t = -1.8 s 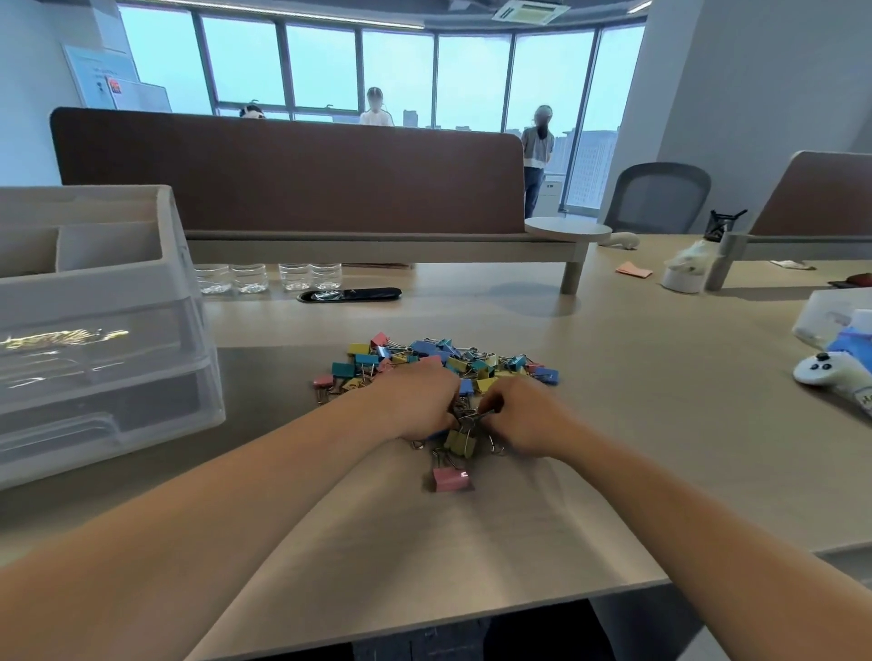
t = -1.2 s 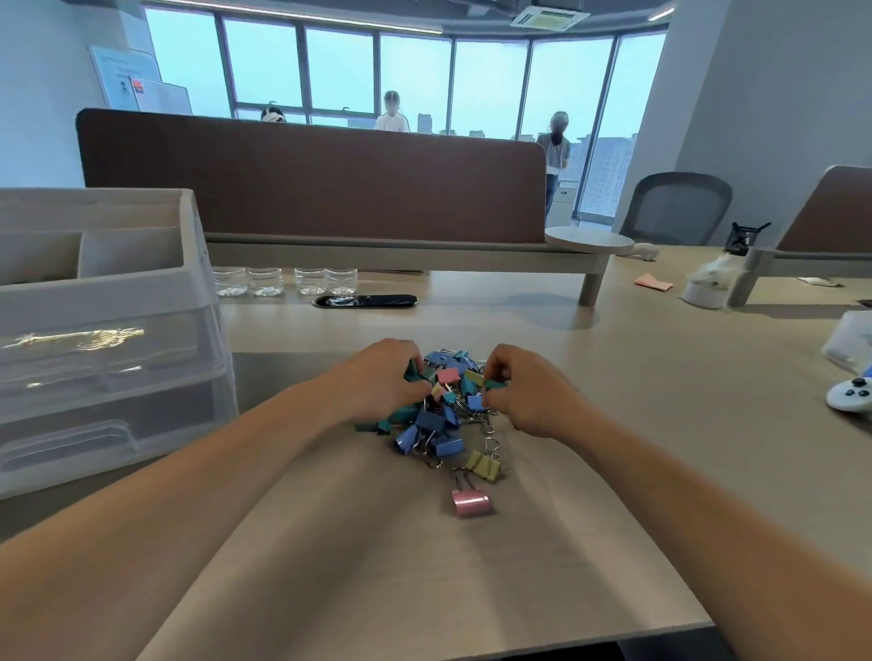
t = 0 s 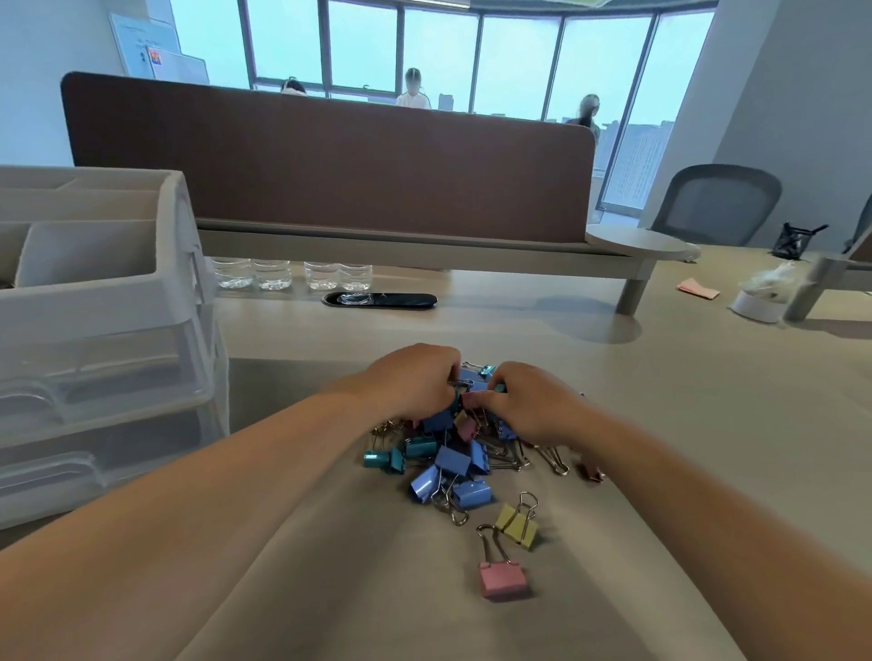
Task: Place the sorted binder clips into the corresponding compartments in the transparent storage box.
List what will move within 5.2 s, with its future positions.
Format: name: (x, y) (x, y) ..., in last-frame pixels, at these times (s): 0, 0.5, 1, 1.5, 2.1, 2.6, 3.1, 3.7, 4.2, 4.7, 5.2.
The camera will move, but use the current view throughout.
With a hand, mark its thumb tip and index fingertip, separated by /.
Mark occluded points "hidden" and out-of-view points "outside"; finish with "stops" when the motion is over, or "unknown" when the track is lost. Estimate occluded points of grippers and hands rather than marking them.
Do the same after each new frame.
bunch of teal binder clips: (454, 386) (452, 393) (413, 353) (66, 310) outside outside stops
bunch of teal binder clips: (499, 387) (502, 389) (373, 377) (101, 352) outside outside outside hidden hidden hidden hidden
left hand: (447, 383)/(455, 377) (446, 393)/(455, 385) (420, 367)/(409, 363) outside outside outside (260, 328)/(275, 354) (376, 464)/(388, 439) (371, 437)/(380, 444) (396, 475)/(392, 435) (386, 472)/(399, 451)
right hand: (467, 394)/(486, 413) (471, 395)/(494, 411) (454, 362)/(471, 386) (18, 295)/(34, 350) outside outside (330, 294)/(320, 330) (429, 441)/(427, 434) (402, 447)/(417, 443) (405, 449)/(412, 444) (391, 474)/(380, 437)

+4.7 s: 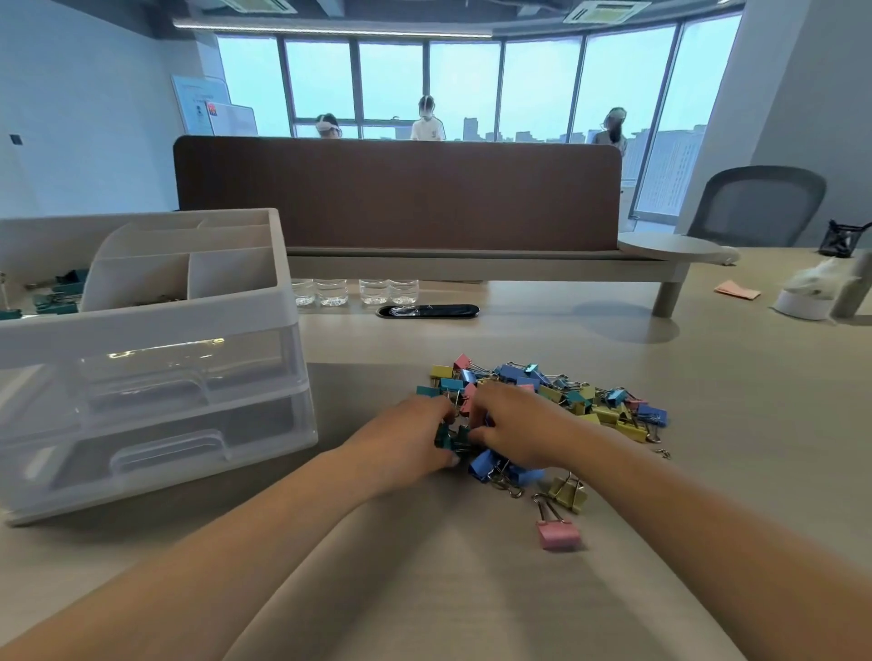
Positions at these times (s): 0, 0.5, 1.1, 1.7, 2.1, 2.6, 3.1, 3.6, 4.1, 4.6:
bunch of teal binder clips: (446, 436) (440, 436) (413, 377) hidden hidden hidden (420, 377) (239, 327) outside outside
bunch of teal binder clips: (466, 439) (462, 429) (479, 379) (449, 384) (451, 383) (459, 375) (463, 369) (288, 314) outside outside
left hand: (459, 452)/(453, 420) (450, 449)/(460, 432) (404, 379)/(427, 370) (437, 386)/(423, 398) (444, 397)/(417, 403) (435, 394)/(435, 391) (433, 371)/(430, 372) (255, 302)/(256, 300) outside outside
right hand: (465, 430)/(471, 427) (455, 451)/(442, 422) (473, 393)/(464, 381) (439, 390)/(453, 384) (444, 389)/(452, 384) (448, 380)/(453, 374) (457, 375)/(458, 364) (263, 334)/(282, 336) outside (24, 228)/(23, 229)

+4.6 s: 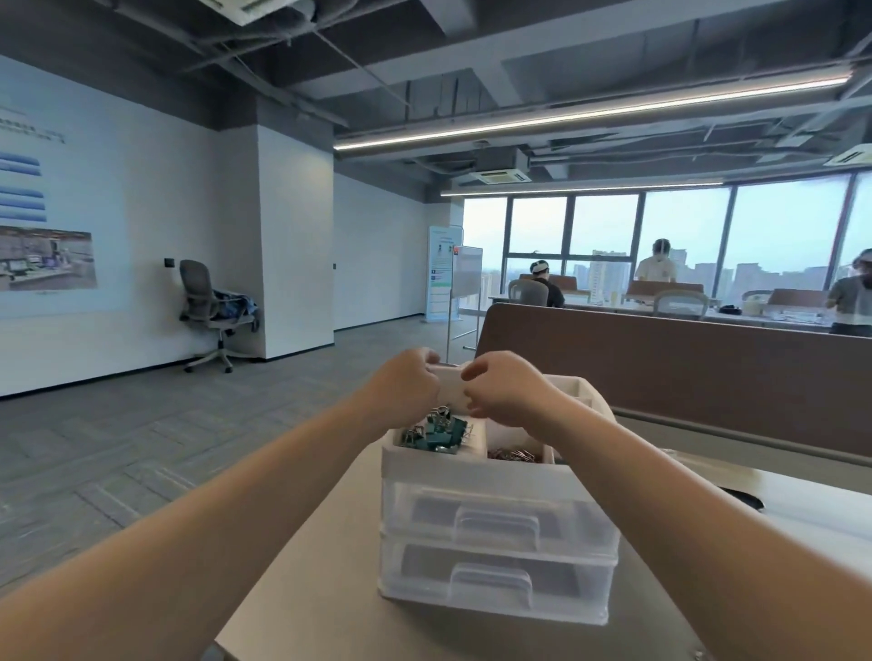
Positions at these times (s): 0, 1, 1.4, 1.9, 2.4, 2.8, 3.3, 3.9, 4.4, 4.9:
bunch of teal binder clips: hidden (779, 616) (774, 607) (786, 612) (775, 598) (766, 587) (756, 574) (777, 576) (781, 583) (786, 584)
bunch of teal binder clips: hidden hidden hidden hidden hidden hidden hidden (845, 588) (823, 613) (861, 618)
left hand: (429, 383)/(440, 359) (766, 575)/(774, 570) (772, 610)/(772, 598) (791, 614)/(790, 608) (788, 576)/(768, 583) (765, 561)/(768, 574) (774, 579)/(770, 574) (791, 581)/(792, 581) (792, 587)/(797, 588) (800, 588)/(801, 587)
right hand: (474, 397)/(465, 393) outside/(854, 610) outside/(866, 614) (853, 607)/(819, 591) (824, 616)/(811, 610) (821, 600)/(805, 591) (812, 618)/(789, 599) (866, 600)/(822, 581) (825, 611)/(826, 606) (823, 598)/(814, 597)

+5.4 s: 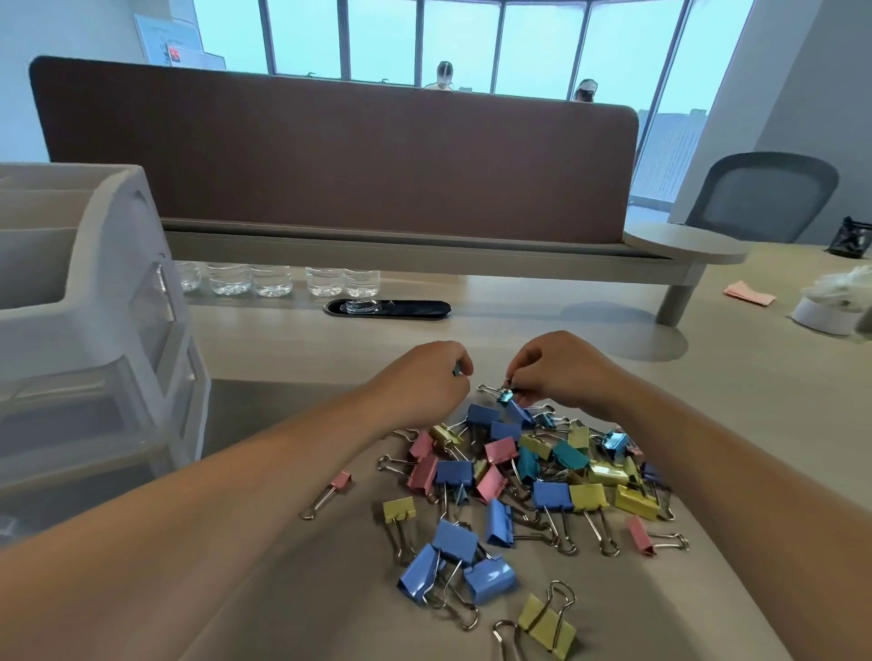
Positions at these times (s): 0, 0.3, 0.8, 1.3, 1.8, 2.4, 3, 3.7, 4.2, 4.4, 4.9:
bunch of teal binder clips: (458, 368) (476, 374) (503, 384) (506, 374) (523, 436) (529, 455) (520, 443) (508, 442) (498, 442) (496, 441) (434, 441)
bunch of teal binder clips: (510, 387) (553, 393) (566, 394) (553, 409) (581, 398) (575, 449) (585, 453) (568, 447) (553, 450) (549, 452) (535, 428)
left hand: (461, 370)/(471, 364) (502, 381)/(513, 365) (509, 393)/(509, 382) (511, 374)/(515, 378) (538, 460)/(531, 434) (535, 484)/(518, 450) (538, 471)/(525, 445) (522, 473)/(511, 438) (513, 473)/(502, 438) (510, 475)/(499, 436) (461, 463)/(438, 433)
right hand: (519, 381)/(512, 385) (553, 381)/(539, 384) (550, 413)/(552, 408) (544, 426)/(537, 414) (563, 406)/(566, 403) (580, 465)/(547, 427) (579, 472)/(578, 443) (554, 478)/(553, 442) (535, 478)/(570, 464) (555, 466)/(579, 468) (513, 454)/(557, 462)

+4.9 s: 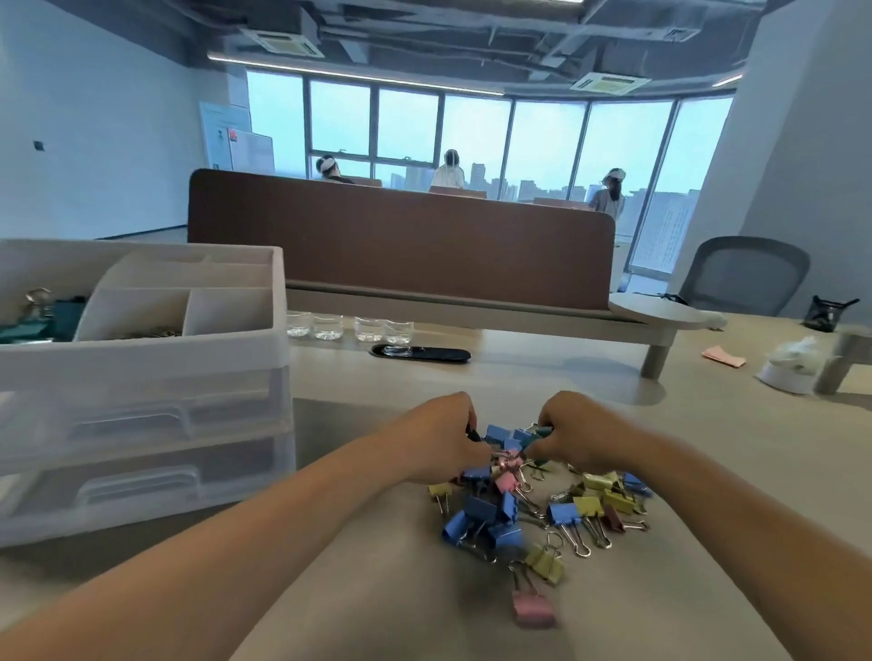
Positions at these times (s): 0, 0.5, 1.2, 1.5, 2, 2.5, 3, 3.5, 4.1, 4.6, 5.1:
bunch of teal binder clips: (473, 432) (312, 327) outside outside outside outside hidden hidden hidden hidden hidden
bunch of teal binder clips: (540, 431) (406, 311) (27, 262) (41, 294) (47, 316) (47, 316) hidden hidden hidden hidden hidden
bunch of blue binder clips: (470, 517) (470, 517) (470, 517) (470, 517) (470, 517) (470, 517) (470, 517) (470, 517) (465, 524) (450, 506) (455, 501)
bunch of blue binder clips: hidden hidden hidden hidden hidden (503, 536) (503, 536) (503, 536) (495, 526) (519, 504) (512, 505)
left hand: (491, 445)/(475, 429) (334, 333)/(315, 323) outside outside/(6, 279) outside (182, 322)/(195, 330) (443, 475)/(450, 465) (473, 490)/(477, 482) (467, 544)/(466, 515) (455, 513)/(459, 500) (431, 494)/(455, 502)
right hand: (524, 450)/(554, 453) (387, 334)/(418, 341) (43, 264)/(80, 267) (51, 287)/(63, 285) (44, 259)/(17, 243) (226, 297)/(201, 306) (489, 461)/(475, 463) (520, 493)/(504, 490) (493, 526)/(505, 511) (527, 497)/(521, 494) (510, 510)/(506, 492)

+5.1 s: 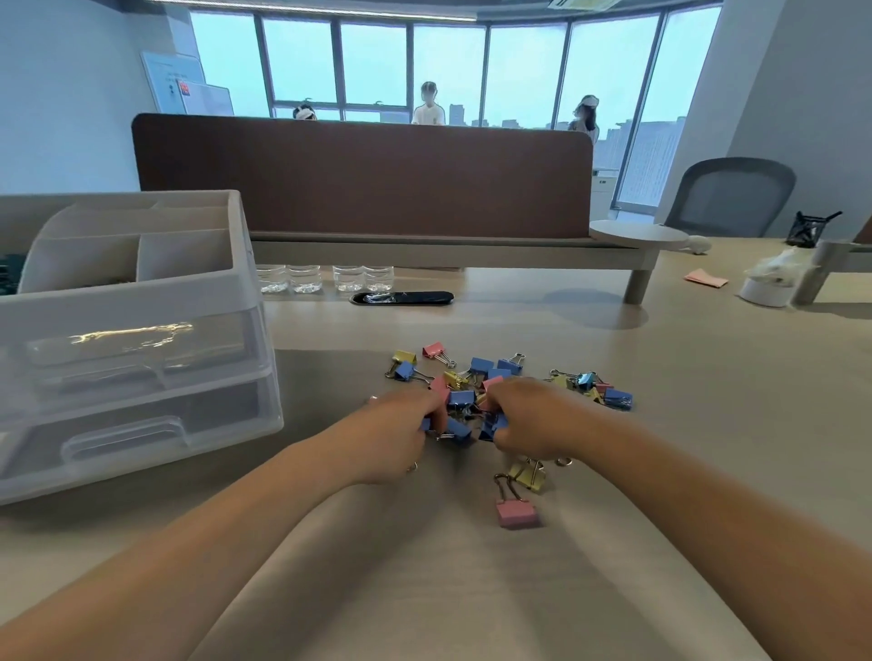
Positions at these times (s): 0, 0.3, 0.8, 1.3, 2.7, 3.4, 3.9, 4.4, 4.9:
bunch of blue binder clips: (439, 427) (452, 426) (446, 419) (436, 376) (459, 348) (140, 171) (130, 192) hidden hidden
bunch of blue binder clips: (495, 425) (483, 421) (485, 391) (492, 363) (513, 357) (226, 181) (163, 183) hidden hidden
left hand: (414, 421)/(439, 427) (459, 426)/(442, 416) (457, 426)/(448, 409) (445, 385)/(449, 379) (482, 352)/(455, 354) (168, 172)/(144, 173) (153, 202)/(154, 179) (130, 216)/(151, 207) (272, 203)/(266, 226)
right hand: (493, 430)/(489, 415) (469, 435)/(480, 413) (470, 403)/(486, 399) (473, 374)/(483, 364) (493, 361)/(500, 346) (188, 156)/(210, 155) (147, 198)/(154, 179) (168, 210)/(154, 181) (302, 219)/(293, 233)

